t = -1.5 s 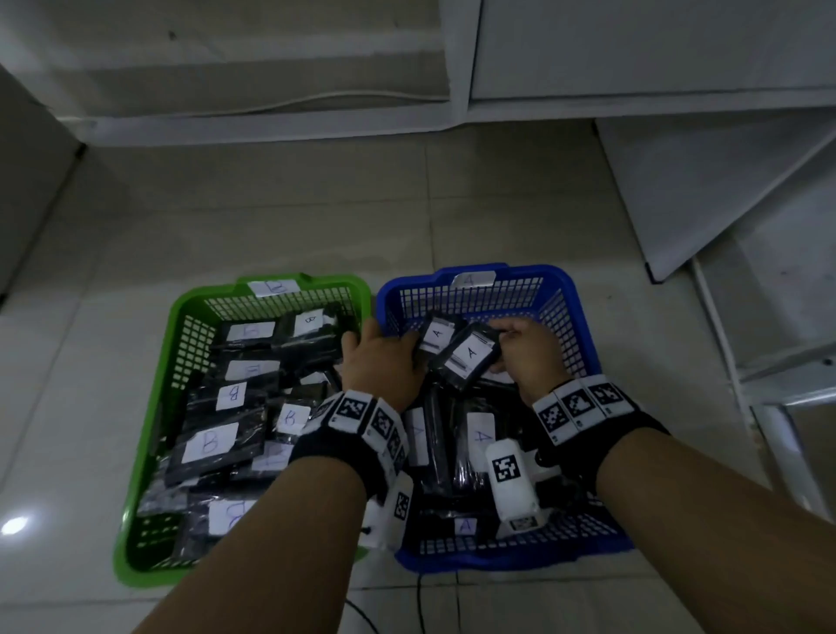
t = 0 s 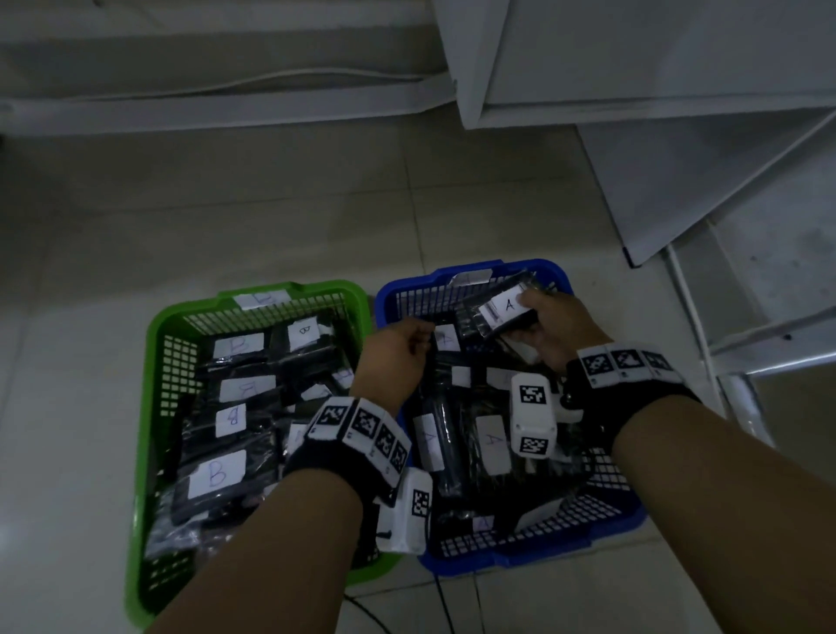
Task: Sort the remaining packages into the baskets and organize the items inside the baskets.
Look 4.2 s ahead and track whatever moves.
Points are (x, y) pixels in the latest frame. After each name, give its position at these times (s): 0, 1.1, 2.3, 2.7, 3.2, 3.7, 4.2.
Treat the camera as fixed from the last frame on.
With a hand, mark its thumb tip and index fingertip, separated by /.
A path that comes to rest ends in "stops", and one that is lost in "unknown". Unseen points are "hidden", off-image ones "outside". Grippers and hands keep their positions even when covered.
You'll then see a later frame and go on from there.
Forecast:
black package with A label and barcode: (502, 309) (499, 342) (424, 299) (451, 299) (468, 320) (456, 336) (446, 352)
black package with A label: (445, 339) (461, 327) (390, 290) (419, 291) (446, 299) (438, 319) (438, 319)
left hand: (418, 345)/(432, 329) (433, 331)/(447, 328) (413, 310)/(372, 272) (441, 310)/(404, 276) (441, 320)/(421, 280) (414, 349)/(416, 313) (424, 360)/(426, 325)
right hand: (516, 303)/(511, 297) (512, 332)/(511, 332) (450, 356)/(456, 365) (538, 340)/(530, 342) (479, 310)/(491, 288) (462, 325)/(469, 310) (476, 331)/(479, 336)

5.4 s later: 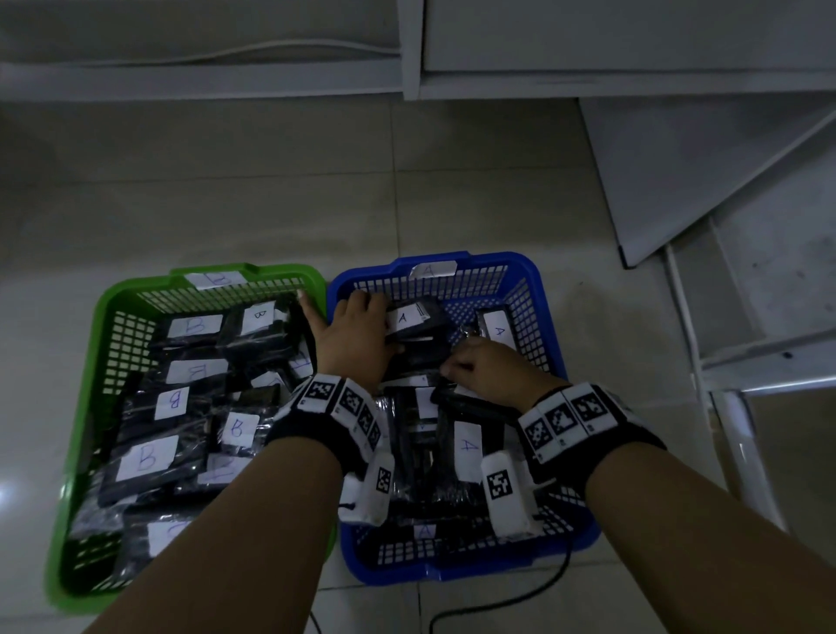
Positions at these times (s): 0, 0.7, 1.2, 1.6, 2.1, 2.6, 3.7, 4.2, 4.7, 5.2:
black package with A label: (498, 329) (498, 329) (498, 329) (498, 329) (477, 338) (476, 336) (488, 330) (486, 317) (484, 326) (484, 326)
black package with A label: (470, 396) (436, 375) (407, 312) (395, 305) stops
black package with A label: (468, 451) (468, 451) (468, 451) (468, 451) (468, 451) (468, 451) (468, 451) (468, 451) (470, 425) (464, 465)
left hand: (398, 340)/(382, 300) (389, 358)/(378, 302) (347, 339)/(368, 300) (365, 357)/(385, 311) (375, 371)/(398, 358) (401, 376)/(422, 368) (411, 382)/(431, 375) (419, 407)/(420, 381) (404, 418)/(408, 396) (396, 400)/(408, 382)
right hand: (440, 377)/(442, 370) (433, 404)/(423, 368) (410, 341)/(394, 295) (424, 332)/(415, 309) (484, 347)/(484, 321) (484, 359)/(466, 325) (472, 354)/(500, 340) (471, 348)/(483, 330) (470, 399)/(483, 393) (428, 386)/(458, 365)

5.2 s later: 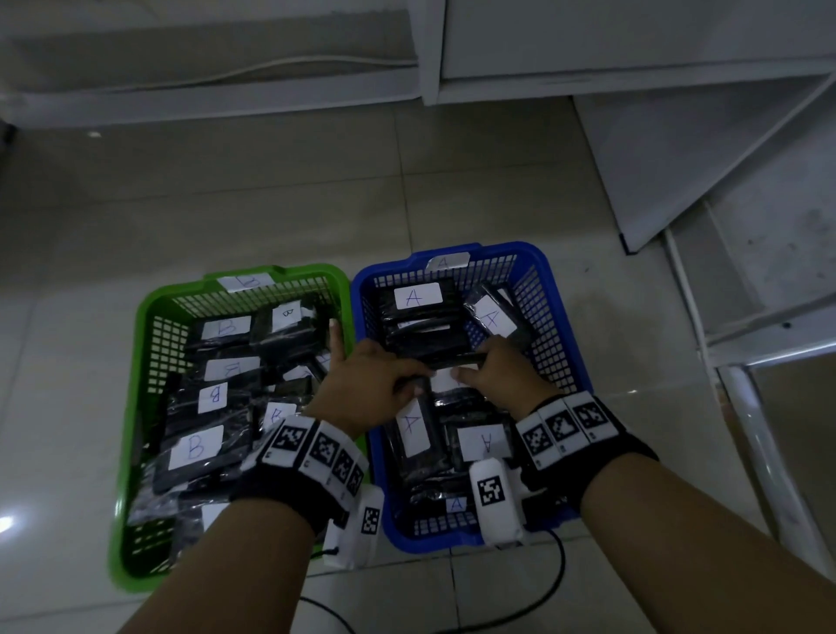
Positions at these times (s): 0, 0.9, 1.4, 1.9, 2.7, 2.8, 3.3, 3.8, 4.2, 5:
black package with A label: (449, 379) (452, 391) (451, 389) (447, 391) (445, 397) (444, 396) (454, 389) (443, 391) (438, 409) (447, 387)
left hand: (422, 384)/(431, 368) (429, 385)/(430, 369) (438, 377)/(424, 365) (438, 374)/(424, 373) (447, 417)/(423, 371) (444, 411)/(423, 368) (447, 406)/(426, 358) (431, 421)/(416, 382) (415, 410)/(415, 386) (435, 417)/(427, 343)
right hand: (449, 372)/(475, 352) (471, 346)/(458, 343) (467, 350)/(448, 352) (455, 355)/(447, 353) (456, 359)/(435, 365) (451, 355)/(442, 360) (455, 378)/(467, 363) (449, 377)/(457, 357) (440, 420)/(447, 382) (461, 387)/(439, 349)

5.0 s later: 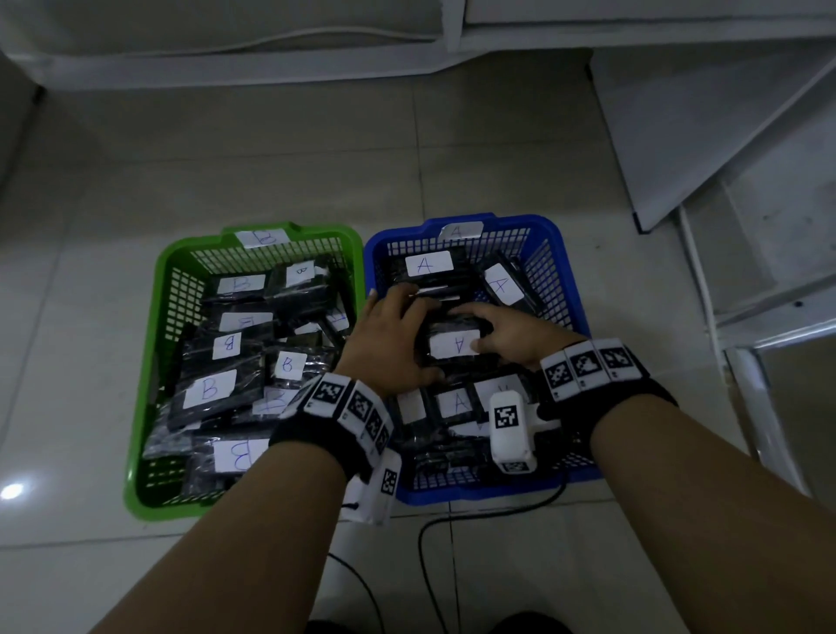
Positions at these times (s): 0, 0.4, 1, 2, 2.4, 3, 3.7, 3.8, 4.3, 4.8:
black package with A label: (500, 390) (500, 390) (500, 390) (500, 390) (500, 390) (482, 411) (519, 288) (510, 282) (505, 277) (518, 278)
black package with A label: (413, 408) (413, 408) (413, 408) (413, 408) (413, 408) (416, 421) (447, 383) (451, 371) (450, 341) (449, 338)
black package with A label: (455, 344) (452, 335) (456, 331) (453, 331) (448, 332) (434, 332) stops
left hand: (441, 374)/(437, 304) (452, 372)/(435, 304) (448, 365)/(444, 298) (451, 372)/(441, 291) (454, 363)/(429, 318) (429, 397)/(433, 386) (447, 360)/(453, 357) (447, 343)/(453, 340) (457, 343)/(440, 319) (459, 377)/(439, 313)
right hand: (468, 349)/(447, 313) (469, 360)/(473, 338) (467, 363)/(463, 346) (490, 342)/(472, 337) (485, 382)/(477, 362) (466, 409)/(465, 386) (515, 270)/(525, 273) (505, 266)/(521, 272) (499, 304)/(514, 262) (506, 287)/(521, 265)

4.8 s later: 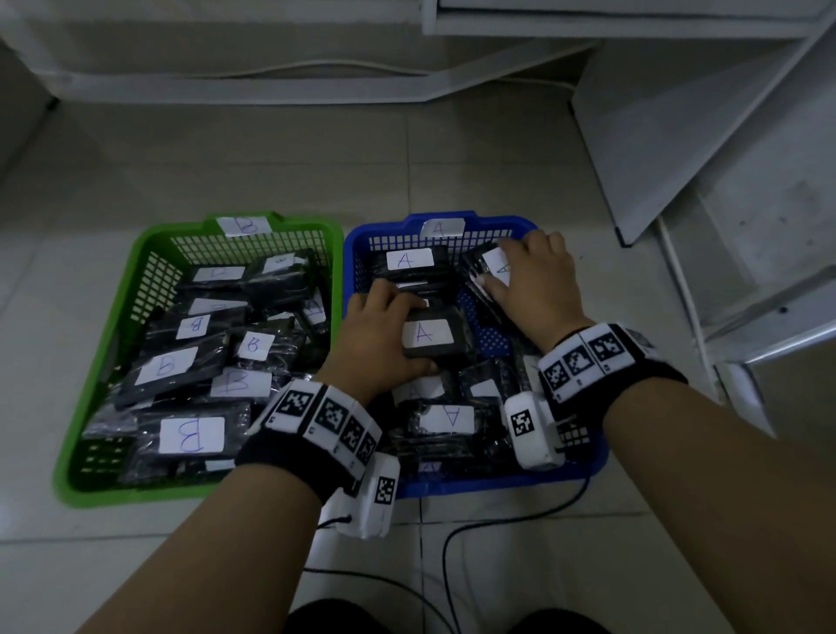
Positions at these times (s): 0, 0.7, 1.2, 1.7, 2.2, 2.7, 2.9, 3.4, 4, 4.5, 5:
black package with A label: (428, 333) (398, 331) (413, 363) (422, 385) (420, 356) (420, 375) (421, 386) (418, 390) (417, 388) hidden hidden
black package with small A label: hidden (428, 461) (428, 461) (428, 457) (451, 423) (425, 445) stops
black package with A label: (485, 390) (485, 390) (485, 390) (485, 390) hidden hidden hidden (491, 416) stops
black package with A label: hidden hidden hidden (539, 381) (539, 381) (539, 381) hidden hidden hidden (532, 400) (512, 368)
left hand: (434, 365)/(416, 301) (406, 363)/(375, 305) (413, 397)/(403, 327) (423, 415)/(411, 349) (420, 386)/(407, 341) (421, 408)/(410, 351) (415, 418)/(414, 351) (417, 418)/(413, 354) (405, 417)/(416, 364) (465, 429)/(490, 391) (474, 433)/(491, 409)
right hand: (486, 278)/(502, 259) (441, 386)/(434, 364) (474, 396)/(466, 381) (452, 459)/(445, 430) (469, 409)/(460, 404) (448, 446)/(435, 424) (476, 409)/(452, 408) (484, 385)/(474, 365) (490, 420)/(477, 360) (521, 365)/(515, 322) (505, 403)/(506, 333)

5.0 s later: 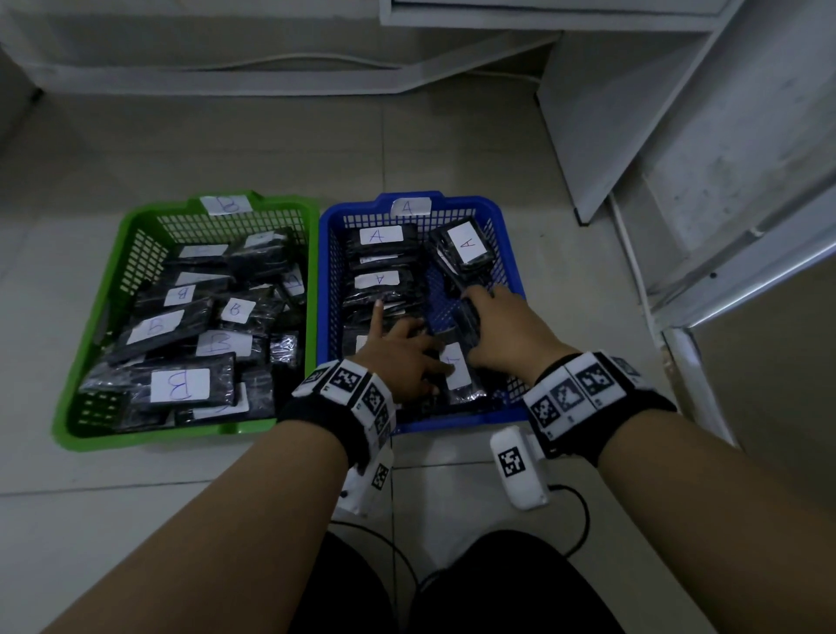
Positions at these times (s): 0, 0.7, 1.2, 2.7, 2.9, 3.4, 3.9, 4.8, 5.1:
black package with A label: (456, 367) (461, 344) (469, 342) (472, 357) stops
black package with A label: (470, 327) hidden hidden (498, 350) stops
left hand: (438, 385)/(454, 367) (430, 354)/(433, 348) (419, 354)/(424, 335) (437, 299)/(439, 281) (450, 293)/(457, 271) (448, 286)/(454, 258) (448, 274)/(444, 260) (222, 361)/(230, 336) (175, 420)/(179, 370)
right hand: (464, 359)/(466, 298) (458, 326)/(467, 339) (456, 345)/(478, 279) (474, 294)/(465, 294) (473, 291)/(462, 287) (475, 281)/(463, 260) (472, 277)/(460, 246) (332, 373)/(333, 321) (242, 377)/(239, 350)

